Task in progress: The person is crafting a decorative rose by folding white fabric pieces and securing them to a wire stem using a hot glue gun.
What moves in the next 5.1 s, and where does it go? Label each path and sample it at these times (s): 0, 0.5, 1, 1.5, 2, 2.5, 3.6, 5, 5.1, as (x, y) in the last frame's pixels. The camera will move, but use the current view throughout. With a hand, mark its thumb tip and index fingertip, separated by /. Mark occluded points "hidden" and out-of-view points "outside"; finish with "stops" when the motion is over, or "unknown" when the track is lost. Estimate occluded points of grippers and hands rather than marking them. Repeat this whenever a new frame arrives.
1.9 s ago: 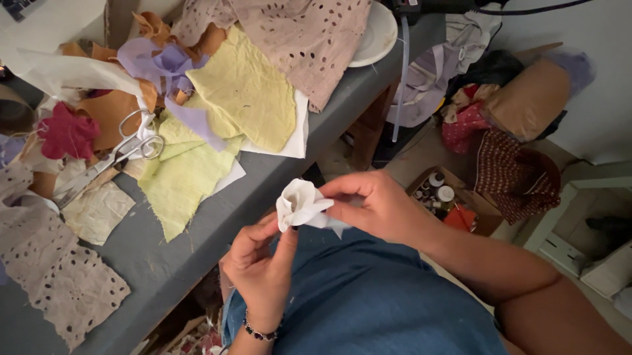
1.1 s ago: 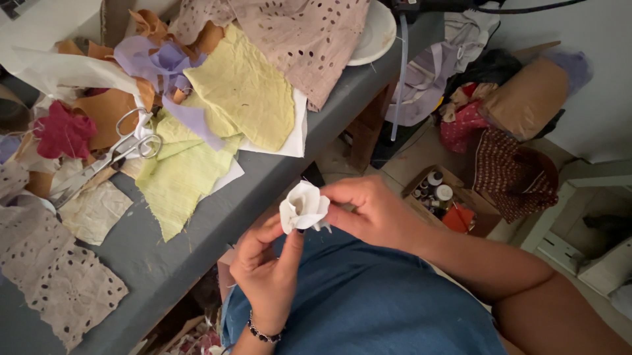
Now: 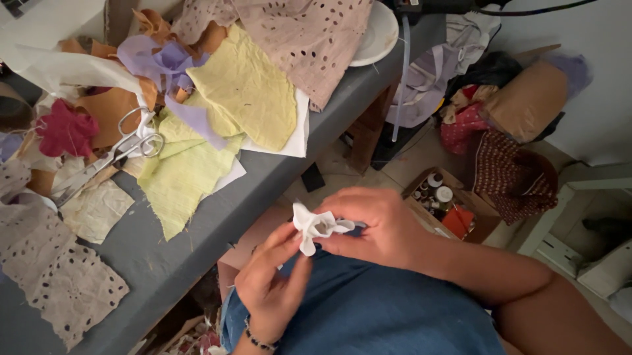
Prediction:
white fabric rose on a stem: (317, 226) (309, 236) (303, 232) (294, 219) (301, 242) (292, 238) (280, 225) (379, 111) (386, 111)
black hot glue gun: (419, 7) (419, 7) (419, 7) (419, 7) (419, 7) (419, 7) (419, 7) (560, 144) (558, 143)
left hand: (305, 249)/(300, 240) (300, 251)/(283, 226) (294, 247)/(291, 228) (287, 238)/(291, 220) (290, 249)/(294, 235) (283, 246)/(283, 227) (281, 242)/(281, 224) (373, 138)/(372, 133) (380, 137)/(382, 126)
right hand: (315, 239)/(308, 217) (314, 246)/(305, 226) (319, 262)/(297, 220) (319, 230)/(311, 220) (317, 231)/(304, 224) (319, 222)/(299, 219) (342, 215)/(331, 207) (509, 182)/(513, 125) (511, 175)/(510, 127)

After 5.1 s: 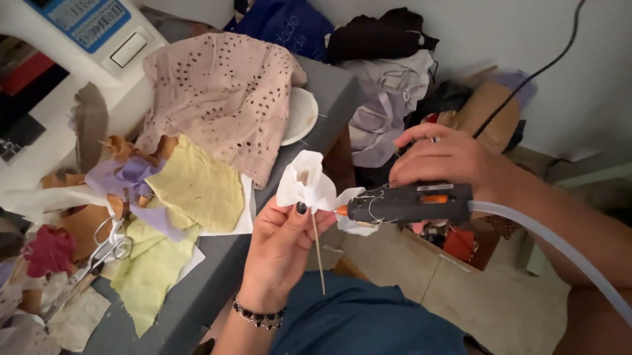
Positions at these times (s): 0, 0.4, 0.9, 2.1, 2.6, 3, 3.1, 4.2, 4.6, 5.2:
white fabric rose on a stem: (306, 183) (311, 185) (296, 187) (243, 235) (227, 277) (212, 297) (215, 291) (234, 304) (237, 306) (252, 331)
black hot glue gun: (410, 203) (400, 198) (405, 201) (363, 98) (317, 85) (270, 133) (270, 133) (270, 133) hidden hidden
left hand: (303, 208)/(308, 196) (306, 210)/(315, 196) (296, 215)/(302, 212) (240, 263)/(248, 228) (222, 309)/(231, 281) (209, 326)/(218, 302) (214, 327)/(221, 303) (228, 323)/(234, 306) (237, 328)/(238, 312) (239, 340)/(244, 319)
right hand: (409, 225)/(396, 184) (403, 224)/(391, 182) (405, 227)/(396, 189) (377, 117)/(373, 98) (350, 97)/(333, 59) (327, 141)/(311, 131) (302, 204)/(288, 195) (242, 305)/(241, 302) (254, 308)/(244, 301) (252, 311)/(240, 312)

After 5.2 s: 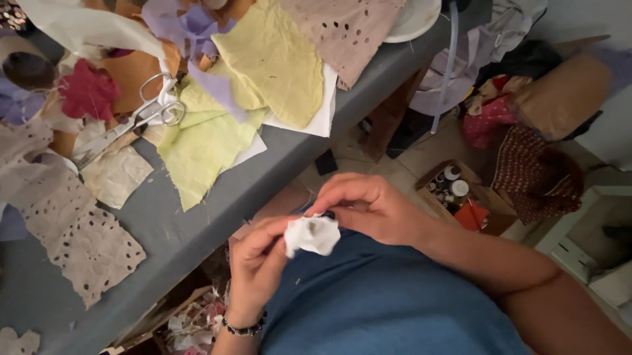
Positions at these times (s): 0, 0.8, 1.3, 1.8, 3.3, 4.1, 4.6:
white fabric rose on a stem: (312, 235) (302, 218) (312, 219) (314, 217) (322, 220) (321, 231) (309, 234)
left hand: (292, 240)/(298, 222) (285, 232)/(286, 214) (294, 235)/(295, 217) (297, 234)/(295, 216) (300, 240)/(308, 229) (303, 248)/(299, 237) (294, 256)/(289, 245)
right hand: (325, 215)/(309, 212) (322, 225)/(307, 212) (318, 223)/(320, 214) (319, 224)/(325, 225) (322, 236)/(345, 235) (323, 245)/(327, 241) (313, 247)/(306, 237)

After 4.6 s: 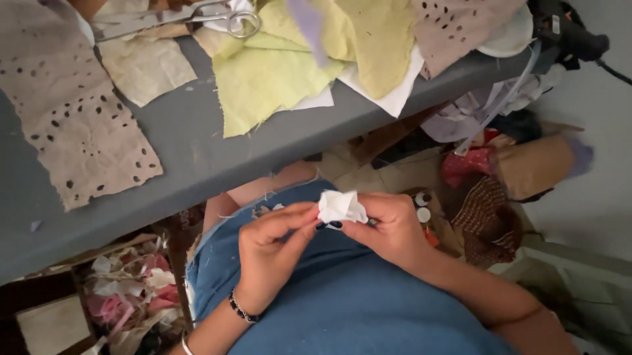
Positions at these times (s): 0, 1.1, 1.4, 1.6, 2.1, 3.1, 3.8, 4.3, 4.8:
white fabric rose on a stem: (341, 207) (324, 202) (329, 213) (331, 218) (335, 221) (337, 225) (316, 196) (319, 191) (366, 154)
left hand: (318, 225)/(320, 212) (308, 218)/(298, 210) (310, 225)/(308, 215) (312, 226)/(312, 219) (314, 229)/(309, 226) (321, 231)/(319, 227) (296, 217)/(288, 210) (298, 210)/(290, 203) (349, 174)/(347, 163)
right hand: (340, 222)/(335, 210) (331, 214)/(332, 206) (329, 217)/(322, 211) (336, 207)/(322, 208) (330, 245)/(325, 216) (330, 229)/(328, 212) (340, 219)/(330, 178) (341, 208)/(331, 187) (383, 201)/(377, 192)

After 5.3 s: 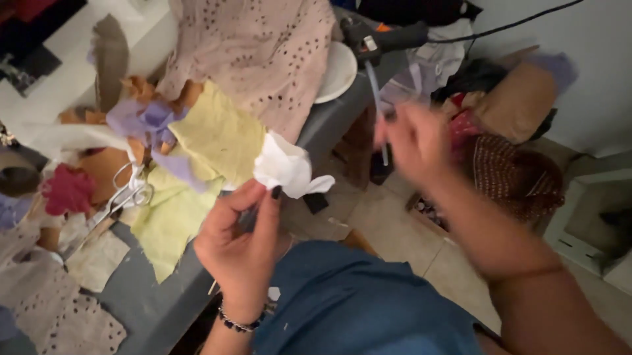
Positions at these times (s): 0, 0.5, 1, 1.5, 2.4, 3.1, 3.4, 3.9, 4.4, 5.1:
white fabric rose on a stem: (284, 166) (264, 129) (311, 101) (334, 101) (321, 91) (310, 87) (309, 83) (292, 87) (194, 224) (173, 265)
black hot glue gun: (375, 41) (390, 28) (490, 144) (457, 159) (443, 173) (419, 181) (410, 181) (402, 175) (388, 13) (371, 26)
left hand: (269, 196)/(259, 186) (261, 162)/(247, 154) (301, 141)/(291, 132) (327, 141)/(313, 133) (311, 136)/(301, 132) (303, 135)/(296, 128) (299, 134)/(294, 128) (288, 142)/(279, 129) (199, 266)/(174, 266) (171, 310)/(165, 303)
right hand: (381, 116)/(371, 126) (422, 41)/(400, 21) (463, 173)/(471, 112) (431, 188)/(446, 128) (418, 194)/(432, 149) (398, 204)/(410, 157) (395, 184)/(403, 158) (388, 171)/(396, 154) (403, 45)/(401, 32) (395, 49)/outside

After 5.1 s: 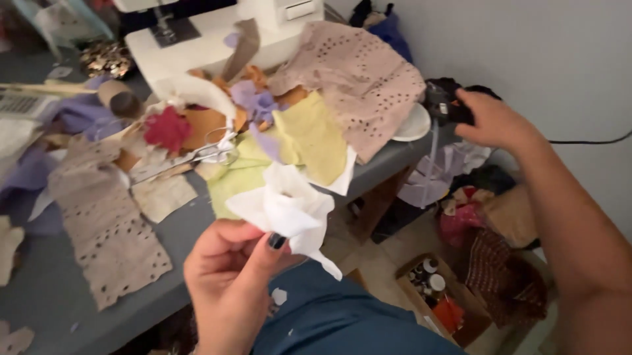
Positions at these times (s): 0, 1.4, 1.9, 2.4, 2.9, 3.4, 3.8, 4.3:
white fabric rose on a stem: (286, 207) (270, 262) (272, 290) (273, 312) (262, 292) (261, 292) (260, 289) (279, 286)
left hand: (274, 241)/(265, 236) (259, 284)/(247, 286) (263, 302)/(255, 296) (271, 315)/(267, 297) (267, 312)/(261, 291) (264, 300)/(259, 287) (262, 299)/(254, 294) (267, 311)/(270, 294)
right hand: (458, 127)/(457, 90) (292, 273)/(278, 261) (284, 288)/(276, 274) (292, 302)/(278, 289) (293, 279)/(281, 276) (293, 280)/(277, 273) (290, 300)/(275, 273) (290, 292)/(282, 273)

